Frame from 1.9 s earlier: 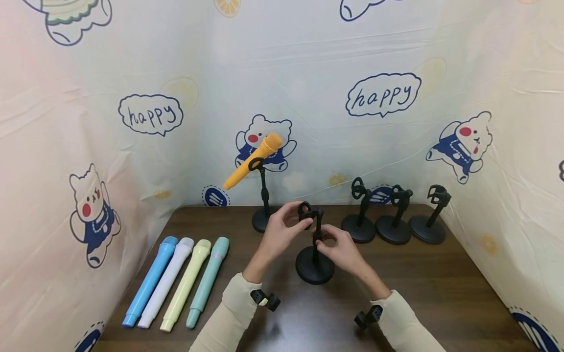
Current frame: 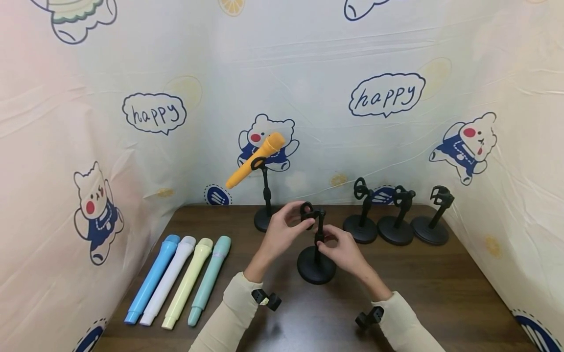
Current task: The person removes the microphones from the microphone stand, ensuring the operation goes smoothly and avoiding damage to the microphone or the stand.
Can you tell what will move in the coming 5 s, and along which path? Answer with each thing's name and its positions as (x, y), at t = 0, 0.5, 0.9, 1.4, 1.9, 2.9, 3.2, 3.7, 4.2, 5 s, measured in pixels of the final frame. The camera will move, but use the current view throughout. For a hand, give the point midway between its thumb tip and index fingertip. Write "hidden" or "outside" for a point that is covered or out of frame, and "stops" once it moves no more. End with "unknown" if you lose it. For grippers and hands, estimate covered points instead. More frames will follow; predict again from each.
left hand: (302, 213) (302, 213) (303, 213) (303, 213) (303, 219) (302, 229) stops

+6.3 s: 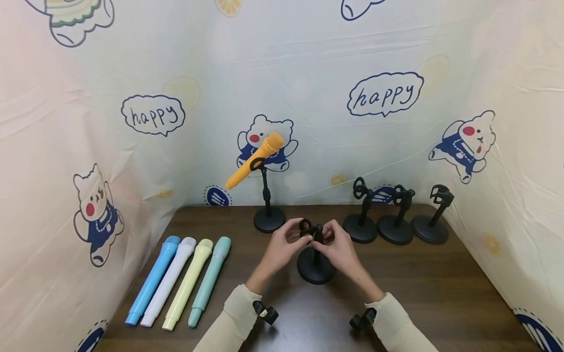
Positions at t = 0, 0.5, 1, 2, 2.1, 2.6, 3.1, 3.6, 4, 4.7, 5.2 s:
black microphone stand: (317, 253) (317, 254) (317, 253) (317, 253) (318, 253) (323, 253) (337, 253) (354, 252) (369, 251) (392, 248) (411, 249)
left hand: (301, 230) (302, 230) (302, 230) (302, 229) (302, 229) (300, 226) (282, 215) (264, 197) (251, 181) (242, 165) (244, 159)
right hand: (309, 239) (307, 239) (309, 241) (307, 239) (307, 239) (315, 237) (329, 237) (350, 237) (367, 233) (393, 233) (415, 233)

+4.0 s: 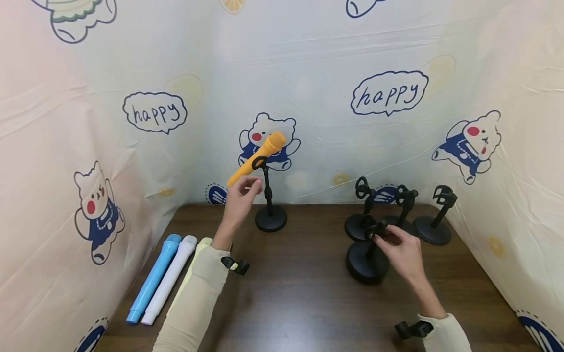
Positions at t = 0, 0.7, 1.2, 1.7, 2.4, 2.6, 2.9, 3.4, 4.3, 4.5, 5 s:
black microphone stand: (371, 251) (394, 249) (414, 250) (432, 251) (438, 248) stops
black microphone stand: (269, 195) (269, 195) (269, 195) (269, 195) (269, 195) (269, 195) (269, 195) (268, 196) (271, 200) (277, 204) (290, 215)
orange toy microphone: (257, 158) (257, 158) (258, 158) (257, 159) (257, 159) (257, 159) (257, 159) (256, 159) (261, 164) (266, 166) (281, 176)
left hand: (253, 180) (244, 163) (246, 158) (251, 157) (251, 157) (251, 157) (252, 156) (252, 158) (257, 162) (261, 165) (277, 174)
right hand: (369, 234) (396, 234) (418, 234) (439, 234) (441, 232) (441, 231) (440, 230) (440, 230) (427, 225) (404, 225) (356, 232)

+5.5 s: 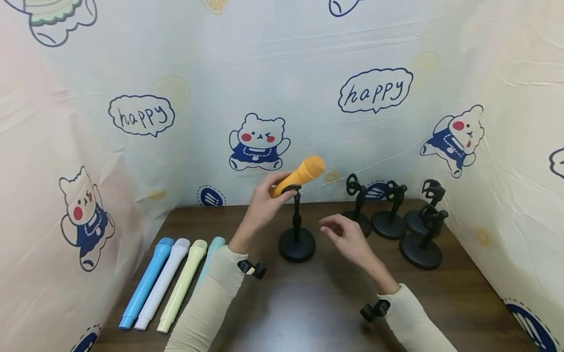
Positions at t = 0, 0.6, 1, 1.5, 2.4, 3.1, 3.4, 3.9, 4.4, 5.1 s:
black microphone stand: (297, 222) (306, 229) stops
orange toy microphone: (289, 184) (299, 189) (299, 188) (299, 188) (291, 198) (292, 198) (292, 198) (292, 198) (292, 198) (293, 190)
left hand: (286, 182) (297, 188) (297, 187) (295, 187) (287, 196) (286, 190) (285, 183) (287, 180) (289, 179) (288, 170)
right hand: (312, 227) (294, 224) stops

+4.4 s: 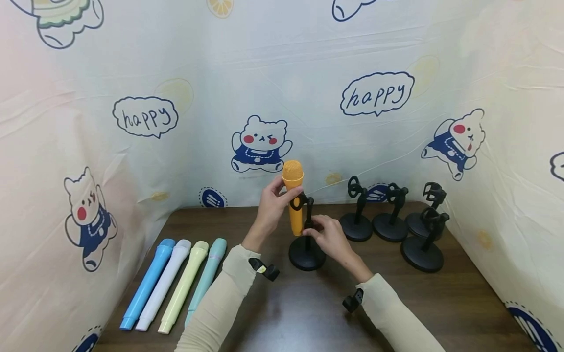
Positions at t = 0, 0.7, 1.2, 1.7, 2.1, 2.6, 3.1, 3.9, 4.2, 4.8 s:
orange toy microphone: (294, 199) (295, 191) (294, 179) (291, 165) (271, 149) (255, 166) (241, 189) (222, 229) (222, 247) (224, 274)
left hand: (291, 180) (290, 172) (290, 158) (286, 141) (262, 126) (250, 137) (239, 163) (221, 204) (225, 222) (224, 249)

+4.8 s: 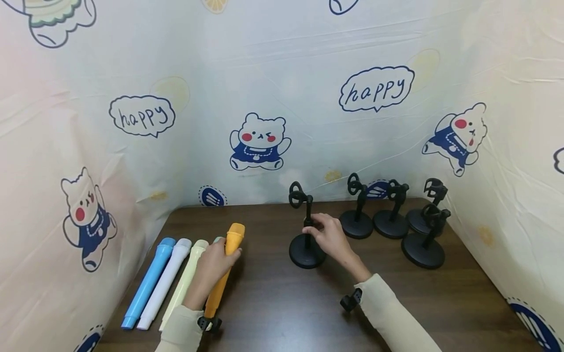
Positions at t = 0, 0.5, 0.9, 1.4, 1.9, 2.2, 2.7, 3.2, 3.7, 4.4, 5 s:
left hand: (224, 248) (225, 257) (225, 258) (221, 257) (219, 256) (220, 251) (246, 234) (277, 199) (291, 188) stops

